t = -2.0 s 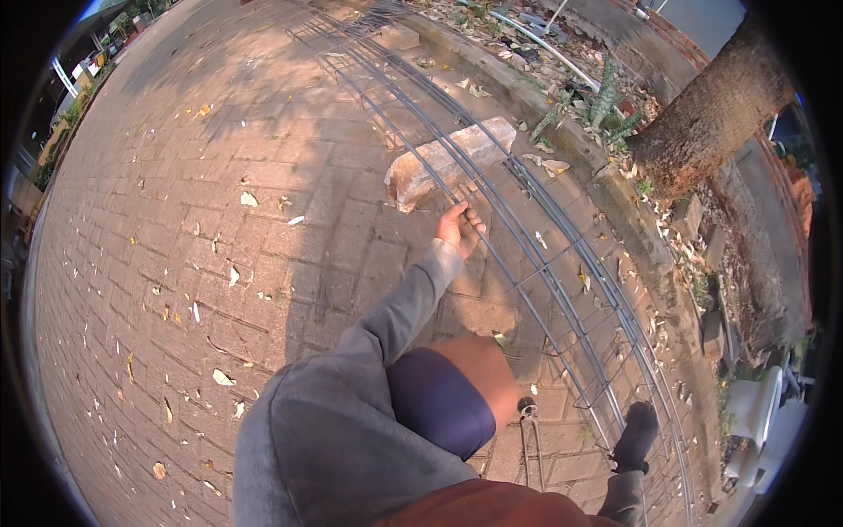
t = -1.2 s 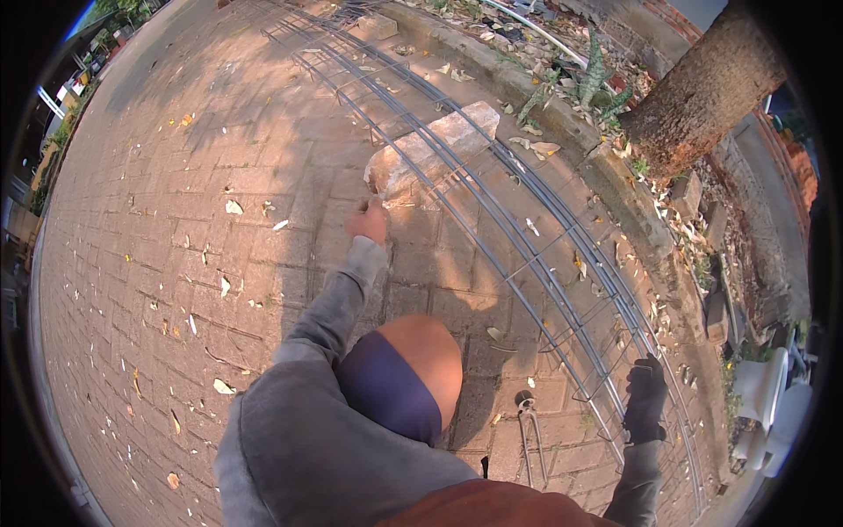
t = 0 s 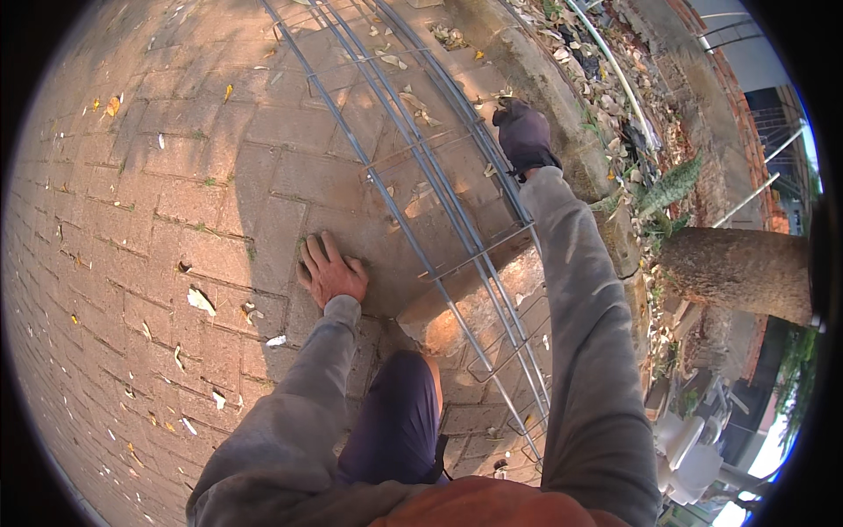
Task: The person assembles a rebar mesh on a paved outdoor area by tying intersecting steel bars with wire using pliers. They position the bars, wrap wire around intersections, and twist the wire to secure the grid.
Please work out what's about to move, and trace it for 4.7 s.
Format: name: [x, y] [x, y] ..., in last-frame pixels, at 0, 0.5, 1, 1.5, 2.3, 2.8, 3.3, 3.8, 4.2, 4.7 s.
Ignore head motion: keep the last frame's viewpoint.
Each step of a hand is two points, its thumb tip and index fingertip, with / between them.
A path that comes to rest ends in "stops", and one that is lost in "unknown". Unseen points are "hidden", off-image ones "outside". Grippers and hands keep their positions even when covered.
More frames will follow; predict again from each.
looped length of tie wire: [503, 105] [481, 108] [565, 154] [631, 438] hidden hidden hidden hidden hidden [557, 512]
left hand: [347, 261]/[323, 234] [344, 257]/[320, 230] [343, 255]/[319, 229] [315, 217]/[294, 201] [505, 430]/[522, 418] [500, 428]/[515, 414] [565, 443]/[577, 435] [584, 432]/[594, 429] [580, 437]/[588, 426] [521, 499]/[526, 496]
right hand: [494, 117]/[496, 110] [488, 117]/[488, 116] [556, 168]/[551, 161] [627, 441]/[626, 437] [584, 420]/[583, 417] [586, 422]/[583, 418] [570, 469]/[566, 467] [566, 467]/[560, 466] [562, 466]/[558, 465] [556, 511]/[555, 509]

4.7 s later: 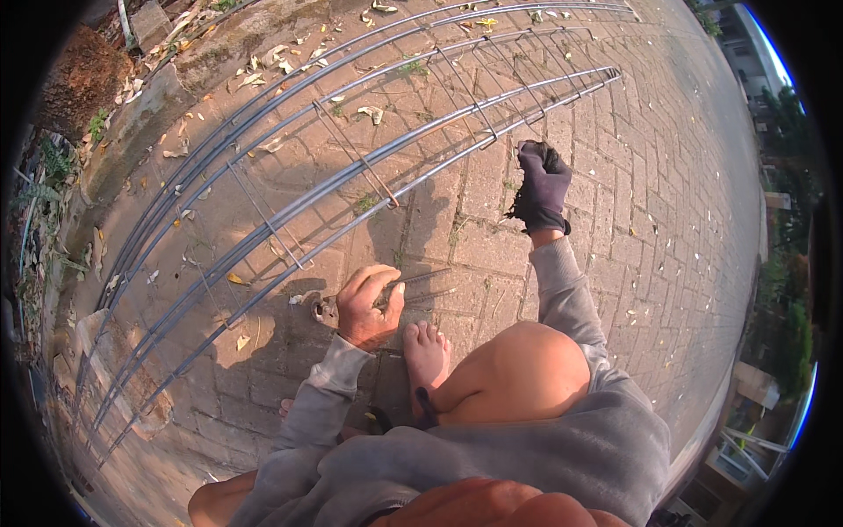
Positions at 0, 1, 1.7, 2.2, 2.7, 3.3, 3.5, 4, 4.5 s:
looped length of tie wire: [529, 145] [545, 114] hidden hidden hidden [536, 86] [525, 83] [538, 77] [444, 106]
left hand: [396, 282]/[392, 270] [394, 304]/[388, 287] [364, 225]/[348, 200] [363, 225]/[347, 201] [355, 219]/[345, 204] [351, 233]/[339, 207] [347, 231]/[335, 204] [341, 226]/[333, 203] [351, 227]/[338, 206]
right hand: [523, 147]/[519, 147] [546, 118]/[535, 121] [530, 178]/[541, 182] [525, 177]/[540, 182] [586, 179]/[585, 177] [536, 80]/[537, 83] [524, 87]/[525, 92] [520, 76]/[519, 74] [449, 103]/[451, 97]

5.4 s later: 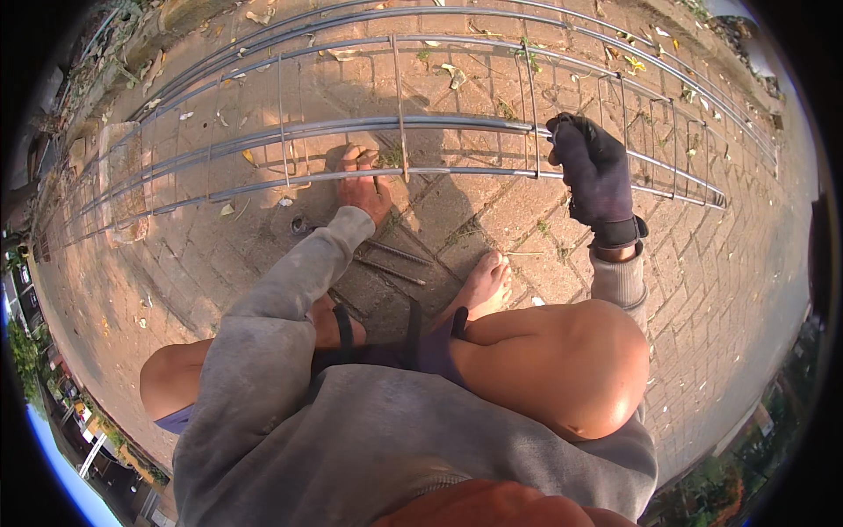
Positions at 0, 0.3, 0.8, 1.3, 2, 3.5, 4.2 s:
looped length of tie wire: [558, 121] [521, 110] [416, 92] [452, 62] [412, 126] [398, 49] [416, 47]
left hand: [384, 182]/[378, 156] [472, 209]/[474, 182] [365, 84]/[366, 96] [338, 8]/[337, 6] [321, 101]/[347, 100] [391, 34]/[403, 36] [409, 38]/[427, 30]
right hand: [558, 129]/[552, 142] [481, 181]/[476, 172] [494, 145]/[478, 4] [498, 85]/[494, 74] [449, 141]/[437, 132] [400, 49]/[400, 66] [403, 57]/[407, 71]

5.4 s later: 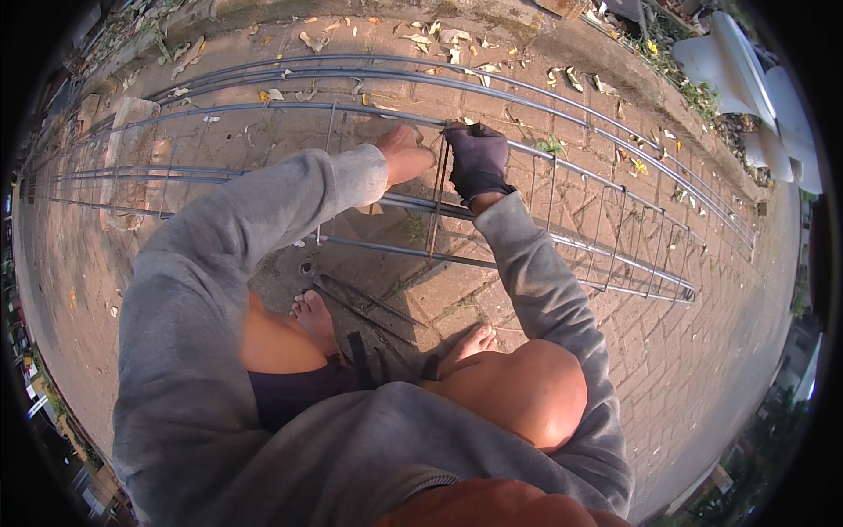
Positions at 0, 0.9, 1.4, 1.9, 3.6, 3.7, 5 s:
long-handled steel pliers: [356, 300] [356, 300] [356, 300] [356, 300] [479, 321] [488, 313] [522, 96]
looped length of tie wire: [443, 134] [451, 115] [440, 110] [454, 122] [458, 123] [458, 123] [473, 122]
left hand: [424, 155]/[424, 147] [439, 108]/[436, 102] [453, 125]/[441, 101] [452, 124]/[441, 102] [435, 207]/[440, 206] [437, 203]/[442, 203] [445, 207]/[446, 225]
right hand: [449, 124]/[454, 142] [461, 134]/[460, 129] [456, 128]/[450, 117] [465, 125]/[470, 125] [508, 352]/[509, 350] [522, 355]/[525, 354] [583, 62]/[589, 67]

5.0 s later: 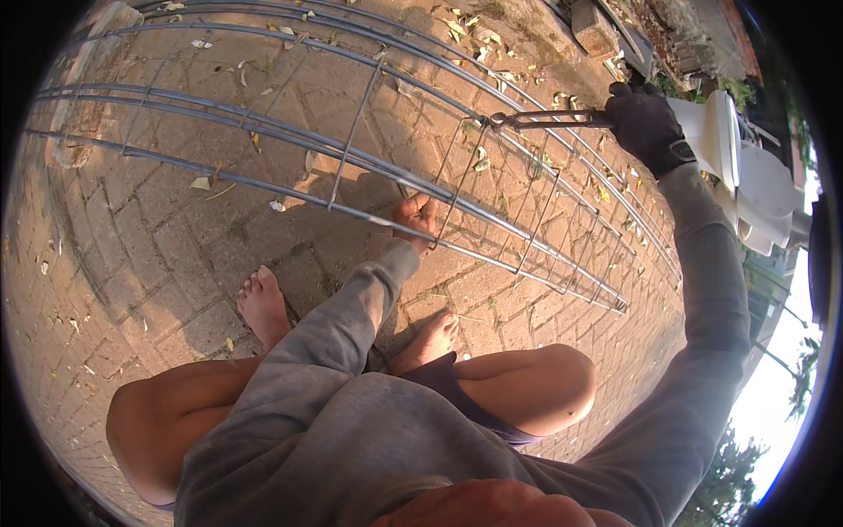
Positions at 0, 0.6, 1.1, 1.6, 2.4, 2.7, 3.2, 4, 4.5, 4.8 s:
long-handled steel pliers: [551, 120] [534, 173] [539, 165] [549, 152] [548, 149] [547, 149] [554, 155] [550, 158] [546, 162] [542, 171]
looped length of tie wire: [485, 123] [498, 135] [494, 130] [494, 126] [493, 126] [492, 126] [509, 160] [496, 127] [490, 126] [486, 123]
left hand: [433, 195]/[431, 212] [437, 201]/[436, 210] [435, 240]/[434, 247] [433, 235]/[426, 239] [430, 251]/[426, 250] [437, 243]/[430, 243] [437, 228]/[437, 224] [442, 212]/[442, 208] [441, 199]/[444, 191] [412, 220]/[407, 223]
right hand: [613, 112]/[615, 117] [559, 243]/[566, 219] [580, 233]/[591, 188] [604, 190]/[613, 204] [619, 196]/[606, 156] [618, 177]/[630, 164] [617, 203]/[614, 175] [603, 210]/[615, 219] [595, 215]/[615, 202] [585, 221]/[584, 233]

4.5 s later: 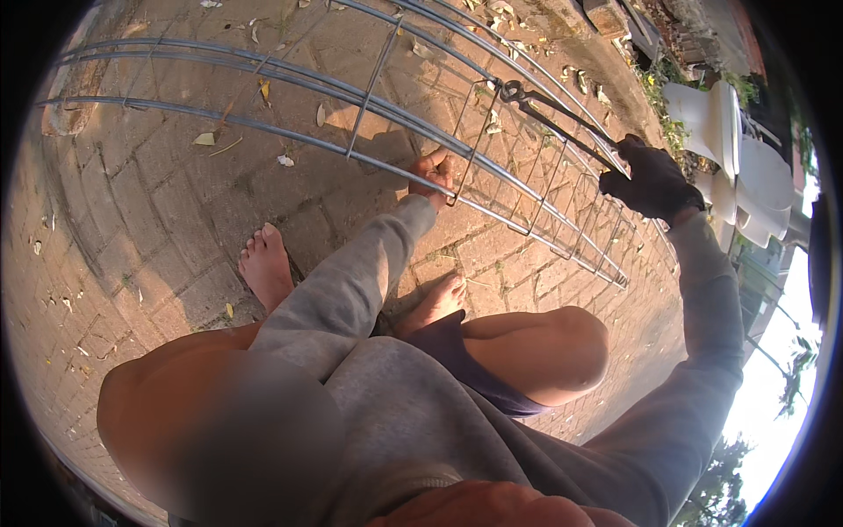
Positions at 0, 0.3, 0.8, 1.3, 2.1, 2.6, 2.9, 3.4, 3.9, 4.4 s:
long-handled steel pliers: [560, 125] [555, 133] [548, 145] [562, 158] [467, 288] [455, 264] [459, 271] stops
looped length of tie wire: [503, 90] [505, 89] [517, 86] [567, 85] [457, 194] [433, 189] [416, 211] [417, 207] [490, 205] [450, 217]
left hand: [452, 161]/[453, 153] [422, 179]/[416, 183] [517, 88]/[514, 69] [550, 86]/[545, 85] [447, 206]/[451, 179] [430, 202]/[421, 179] [417, 212]/[410, 197] [411, 202]/[408, 195] [476, 201]/[481, 208] [405, 185]/[411, 184]
right hand: [608, 178]/[626, 168] [598, 184]/[596, 196] [576, 188]/[561, 192] [597, 202]/[577, 178] [460, 338]/[482, 318] [442, 264]/[461, 245] [407, 220]/[425, 194] [408, 215]/[418, 197] [495, 242]/[530, 203] [463, 238]/[479, 222]

